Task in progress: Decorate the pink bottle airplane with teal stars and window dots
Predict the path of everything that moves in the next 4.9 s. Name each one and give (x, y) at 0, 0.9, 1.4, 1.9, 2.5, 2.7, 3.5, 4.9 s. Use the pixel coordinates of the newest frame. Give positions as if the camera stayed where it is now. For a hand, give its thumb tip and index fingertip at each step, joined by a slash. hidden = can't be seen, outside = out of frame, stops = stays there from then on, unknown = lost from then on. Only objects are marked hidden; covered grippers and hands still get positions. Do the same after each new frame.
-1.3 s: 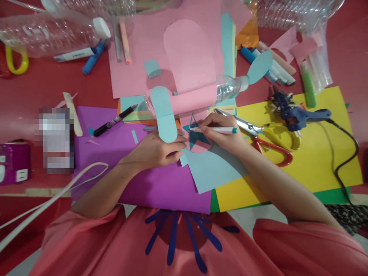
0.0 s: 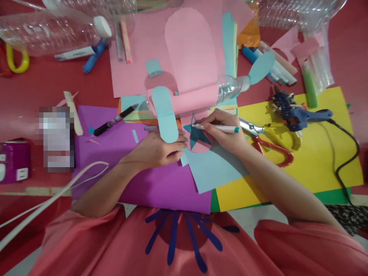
pink bottle airplane: (193, 99) (192, 104) stops
white marker with teal end: (217, 128) (225, 124) (218, 128) (219, 128) (216, 127) (215, 128) (217, 127) (217, 130)
left hand: (181, 148)/(187, 149) (180, 150)/(181, 153) (181, 144)/(184, 134) (182, 147)/(188, 121) unknown
right hand: (202, 125)/(204, 130) (211, 119)/(212, 124) (202, 126)/(201, 127) (202, 126)/(204, 126) (201, 126)/(201, 126) (200, 127)/(199, 128) (203, 125)/(202, 126) (200, 129)/(201, 132)

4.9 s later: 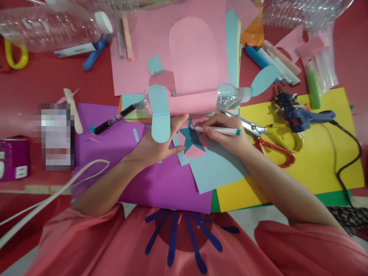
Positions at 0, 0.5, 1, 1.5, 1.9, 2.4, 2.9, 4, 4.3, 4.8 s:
white marker with teal end: (219, 130) (218, 131) (219, 130) (221, 128) stops
right hand: (202, 129)/(202, 132) (201, 128)/(202, 132) (202, 127)/(203, 132) (203, 126)/(206, 131) (203, 126)/(205, 132) (211, 122)/(208, 129) (204, 123)/(204, 130) (204, 128)/(208, 136) (205, 123)/(205, 130) (205, 126)/(206, 134)

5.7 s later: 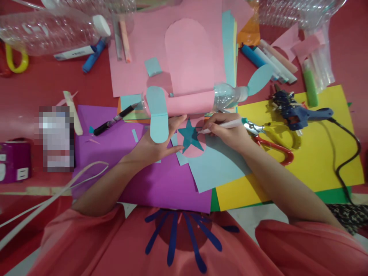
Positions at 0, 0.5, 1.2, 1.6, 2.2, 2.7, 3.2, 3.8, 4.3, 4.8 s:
right hand: (205, 126)/(205, 133) (206, 123)/(203, 129) (211, 119)/(206, 127) (202, 121)/(200, 127) (201, 124)/(199, 129) (203, 121)/(202, 128) (203, 124)/(204, 131) (204, 125)/(202, 131) stops

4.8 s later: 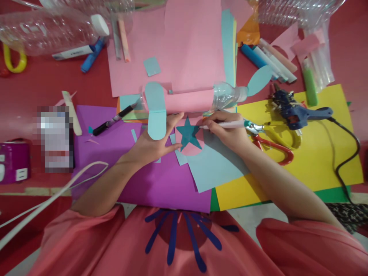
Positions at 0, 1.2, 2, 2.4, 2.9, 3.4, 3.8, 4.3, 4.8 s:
pink bottle airplane: (190, 100) (189, 101) (190, 102) (190, 102) (190, 100) (200, 57) (202, 72) (211, 79) (204, 79)
white marker with teal end: (224, 125) (227, 124) (225, 129) (223, 132) (262, 94) (252, 108) (197, 151) (262, 124) (251, 102)
left hand: (179, 145)/(184, 113) (179, 145)/(184, 112) (179, 145)/(184, 112) (179, 145)/(185, 113) (178, 141)/(182, 114) (181, 146)/(190, 121) (182, 142)/(184, 116) (169, 132)/(180, 126) (153, 117)/(163, 114)
right hand: (206, 123)/(203, 129) (208, 122)/(206, 130) (206, 125)/(205, 134) (203, 128)/(203, 138) (229, 105)/(245, 91) (221, 107)/(242, 110) (182, 159)/(186, 152) (235, 119)/(239, 116) (225, 102)/(240, 95)

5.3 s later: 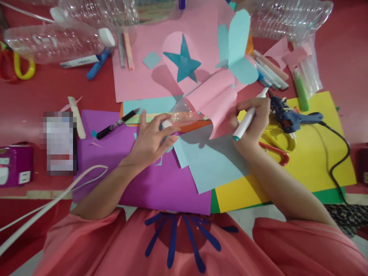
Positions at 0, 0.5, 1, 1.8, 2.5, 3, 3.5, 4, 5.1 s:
pink bottle airplane: (208, 95) (193, 95) (193, 102) (193, 105) stops
white marker with teal end: (250, 115) (228, 142) (225, 136) (222, 134) (226, 129) (209, 132) (205, 134) (208, 134) (227, 131)
left hand: (175, 136)/(179, 132) (164, 122)/(161, 112) (181, 145)/(188, 131) (182, 147)/(185, 139) (181, 147)/(184, 141) stops
right hand: (232, 113)/(237, 114) (211, 142)/(209, 139) (209, 137)/(198, 123) (203, 133)/(207, 133) (209, 125)/(212, 132) (192, 135)/(192, 134) (190, 137)/(189, 135) (192, 135)/(191, 136) (211, 129)/(215, 132)

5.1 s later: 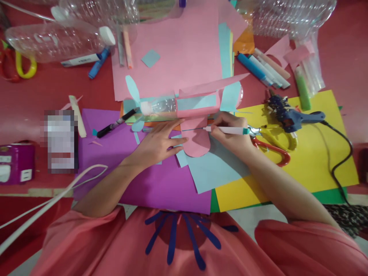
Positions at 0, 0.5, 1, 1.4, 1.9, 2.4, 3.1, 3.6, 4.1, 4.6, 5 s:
white marker with teal end: (227, 130) (230, 129) (231, 129) (237, 135) (232, 138) (224, 147) (215, 158) (212, 162) (220, 149) (217, 131) (215, 129)
right hand: (211, 128)/(215, 131) (215, 127)/(220, 132) (217, 127)/(219, 132) (217, 127)/(213, 131) (214, 133)/(213, 135) (204, 142)/(207, 144) (199, 151)/(197, 154) (195, 155)/(193, 157) (200, 145)/(198, 146) (202, 130)/(200, 127) (201, 128)/(199, 126)

